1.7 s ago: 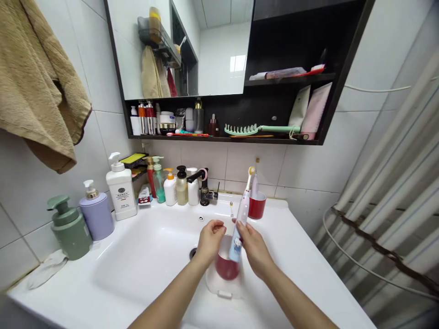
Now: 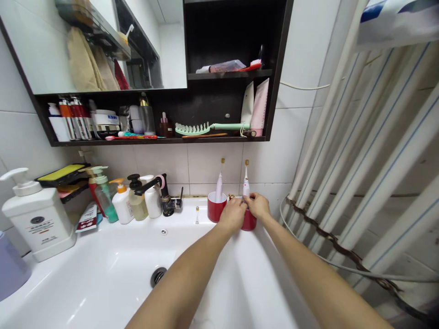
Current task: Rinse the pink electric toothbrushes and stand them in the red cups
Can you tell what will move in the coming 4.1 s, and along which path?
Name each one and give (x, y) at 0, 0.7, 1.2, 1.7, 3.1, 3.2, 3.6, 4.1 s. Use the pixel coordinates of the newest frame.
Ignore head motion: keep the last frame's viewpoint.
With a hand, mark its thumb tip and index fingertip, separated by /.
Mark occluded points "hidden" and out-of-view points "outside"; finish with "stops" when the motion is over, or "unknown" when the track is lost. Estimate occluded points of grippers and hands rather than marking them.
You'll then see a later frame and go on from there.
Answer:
pink and blue electric toothbrush with cartoon print: (247, 197) (240, 192) (241, 194) stops
plain pink and blue electric toothbrush: (219, 190) (219, 190) (219, 190) (217, 200) (183, 286) (183, 287) (180, 290) (178, 292)
red cup with gold handle: (248, 218) (237, 205) (244, 219) (237, 216) stops
red cup with gold handle: (217, 207) (217, 207) (217, 207) (216, 222) (201, 265) stops
white toothbrush head with yellow bristles: (222, 165) (222, 165) (222, 165) (220, 172) (159, 226) (156, 228) (154, 231) (153, 233)
left hand: (242, 212)/(250, 211) (243, 218)/(250, 211) (238, 215)/(243, 208) (209, 222)/(213, 224) (164, 236)/(167, 242) (163, 236)/(165, 243) (160, 235)/(161, 242) (159, 235)/(160, 242)
right hand: (246, 195)/(246, 193) (239, 188)/(240, 185) (239, 189)/(240, 187) (231, 211)/(233, 203) (169, 294)/(171, 303) (167, 299)/(169, 301) (164, 299)/(164, 306) (165, 299)/(165, 310)

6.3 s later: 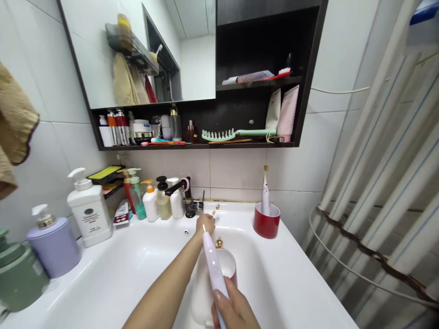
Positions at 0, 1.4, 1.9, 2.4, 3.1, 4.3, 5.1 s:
plain pink and blue electric toothbrush: (216, 277) (210, 289) (208, 291) (219, 265) (221, 245) (237, 197) (235, 195)
red cup with gold handle: (226, 269) (226, 269) (226, 269) (226, 269) (231, 289) (242, 216) (236, 216)
white toothbrush head with brownish bristles: hidden (189, 227) (191, 226) (215, 198) (220, 210) (234, 172) (236, 172)
left hand: (214, 221)/(215, 220) (196, 235)/(199, 246) (198, 236)/(201, 247) (200, 239)/(206, 241) (231, 292)/(228, 288) (241, 216)/(242, 214) (235, 216)/(216, 186)
right hand: (213, 285)/(207, 286) (202, 297)/(201, 295) (203, 295)/(198, 297) (212, 245)/(206, 252) (225, 251)/(226, 251) (246, 215)/(247, 209) (238, 217)/(247, 190)

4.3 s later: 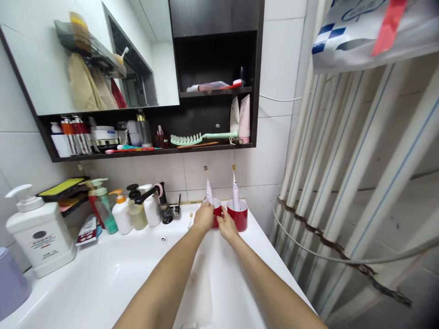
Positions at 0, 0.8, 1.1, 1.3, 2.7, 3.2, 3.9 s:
pink and blue electric toothbrush with cartoon print: (236, 198) (236, 198) (236, 198) (236, 198) (199, 243) (171, 231) (198, 280)
red cup with gold handle: (237, 217) (237, 217) (237, 217) (230, 219) (199, 260) (200, 275) (187, 268)
white toothbrush head with yellow bristles: (234, 173) (234, 173) (234, 173) (234, 173) (201, 210) (138, 203) (171, 220)
left hand: (212, 214)/(214, 212) (190, 217)/(179, 190) (172, 204)/(190, 231) (176, 223)/(191, 252) (215, 249)/(213, 245) (167, 227)/(169, 228) (169, 236)/(175, 238)
right hand: (217, 213)/(218, 207) (196, 217)/(207, 191) (211, 207)/(202, 231) (214, 205)/(215, 218) (201, 280)/(204, 267) (214, 264)/(207, 252) (175, 288)/(175, 287)

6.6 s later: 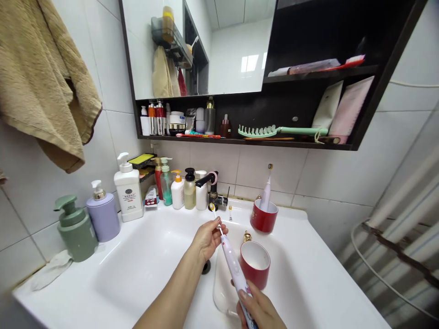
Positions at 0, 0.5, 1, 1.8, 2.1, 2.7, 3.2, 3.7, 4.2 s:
pink and blue electric toothbrush with cartoon print: (238, 279) (240, 283) (240, 282) (258, 276) (262, 238) (288, 246) (307, 211) (300, 207) (296, 208)
plain pink and blue electric toothbrush: (265, 197) (265, 197) (265, 197) (265, 197) (265, 197) (265, 197) (265, 197) (267, 199) (250, 237)
red cup with gold handle: (255, 265) (255, 265) (255, 265) (255, 265) (260, 277) (292, 287) (307, 242) (298, 228) (298, 228)
red cup with gold handle: (263, 217) (263, 217) (263, 217) (263, 217) (263, 217) (263, 217) (263, 217) (270, 221) (253, 271)
white toothbrush head with yellow bristles: (215, 215) (218, 214) (223, 215) (254, 203) (268, 189) (290, 203) (311, 180) (301, 177) (293, 177)
white toothbrush head with brownish bristles: (270, 172) (270, 172) (270, 172) (270, 172) (270, 172) (270, 172) (270, 172) (273, 173) (254, 203)
left hand: (221, 219)/(220, 222) (227, 224)/(226, 229) (231, 226)/(233, 235) (242, 230)/(247, 236) (253, 286)/(261, 277) (284, 279)/(294, 278) (308, 237)/(318, 239) (270, 223)/(272, 219) (253, 275)/(255, 267)

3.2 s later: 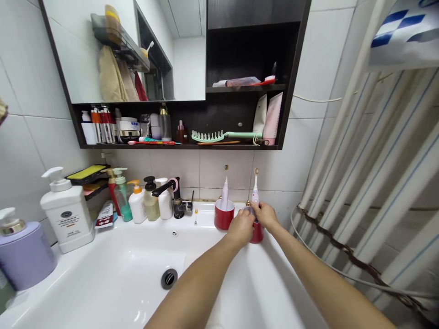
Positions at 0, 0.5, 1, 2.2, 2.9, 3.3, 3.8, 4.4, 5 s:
pink and blue electric toothbrush with cartoon print: (255, 204) (250, 201) stops
plain pink and blue electric toothbrush: (224, 196) (225, 198) (209, 238) (197, 288) (199, 287) (208, 275) (206, 277) (204, 279) (198, 285)
red cup with gold handle: (254, 231) (249, 220) stops
red cup with gold handle: (224, 216) (228, 218) (210, 273) (197, 273) stops
white toothbrush head with yellow bristles: (196, 217) (196, 217) (196, 217) (196, 217) (196, 217) (196, 217) (192, 219) (184, 223) (182, 227)
white toothbrush head with yellow bristles: (257, 176) (249, 174) (243, 175) stops
white toothbrush head with brownish bristles: (226, 172) (228, 173) (212, 203) (180, 230) (177, 230) (194, 215) (197, 216) (201, 218) (201, 218)
left hand: (253, 227)/(260, 227) (226, 220)/(227, 216) (207, 276)/(210, 267) (187, 238)/(188, 241) (181, 236)/(182, 237) (201, 220)/(200, 223) (203, 216)/(203, 217) (190, 230)/(189, 232) (188, 234)/(186, 237)
right hand: (251, 203)/(250, 203) (250, 196)/(250, 194) (205, 231)/(205, 233) (190, 283)/(189, 292) (193, 288)/(190, 293) (201, 279)/(197, 280) unknown

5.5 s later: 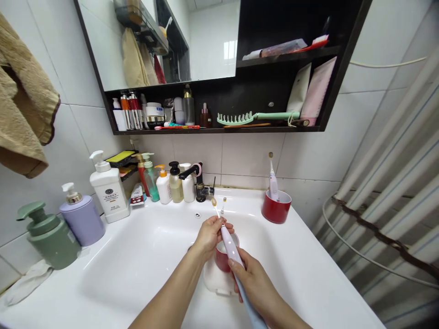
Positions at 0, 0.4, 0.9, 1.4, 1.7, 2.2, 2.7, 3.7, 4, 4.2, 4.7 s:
pink and blue electric toothbrush with cartoon print: (274, 188) (274, 188) (274, 188) (274, 188) (274, 188) (274, 188) (274, 188) (274, 188) (283, 195) (287, 216) (227, 234)
plain pink and blue electric toothbrush: (237, 263) (236, 261) (238, 218) (230, 225) (244, 196) (250, 185) (248, 181) stops
red cup with gold handle: (276, 207) (276, 207) (276, 207) (276, 207) (276, 207) (276, 207) (276, 207) (272, 208) (280, 216) (272, 235) (232, 254)
red cup with gold handle: (224, 255) (224, 255) (224, 255) (233, 255) (244, 220) (249, 202) (248, 199) stops
white toothbrush head with yellow bristles: (216, 208) (219, 205) (246, 165) (228, 190) (246, 166) (253, 158) stops
white toothbrush head with yellow bristles: (271, 161) (271, 161) (271, 161) (271, 161) (271, 161) (271, 161) (271, 161) (271, 161) (283, 164) (300, 178) (224, 195)
left hand: (224, 218)/(224, 221) (227, 217)/(228, 222) (219, 225)/(220, 222) (226, 255)/(233, 255) (242, 220)/(247, 221) (249, 202)/(254, 202) (239, 193)/(235, 181) (230, 205)/(240, 229) (226, 230)/(226, 238) (224, 232)/(225, 234) (224, 233)/(221, 220)
right hand: (229, 258)/(224, 254) (229, 256)/(225, 253) (235, 211)/(233, 212) (227, 219)/(226, 225) (242, 197)/(244, 196) (257, 194)/(259, 190) (254, 200)/(259, 188) (269, 192)/(272, 196) (278, 213)/(281, 216) (271, 238)/(274, 239) (230, 257)/(231, 261)

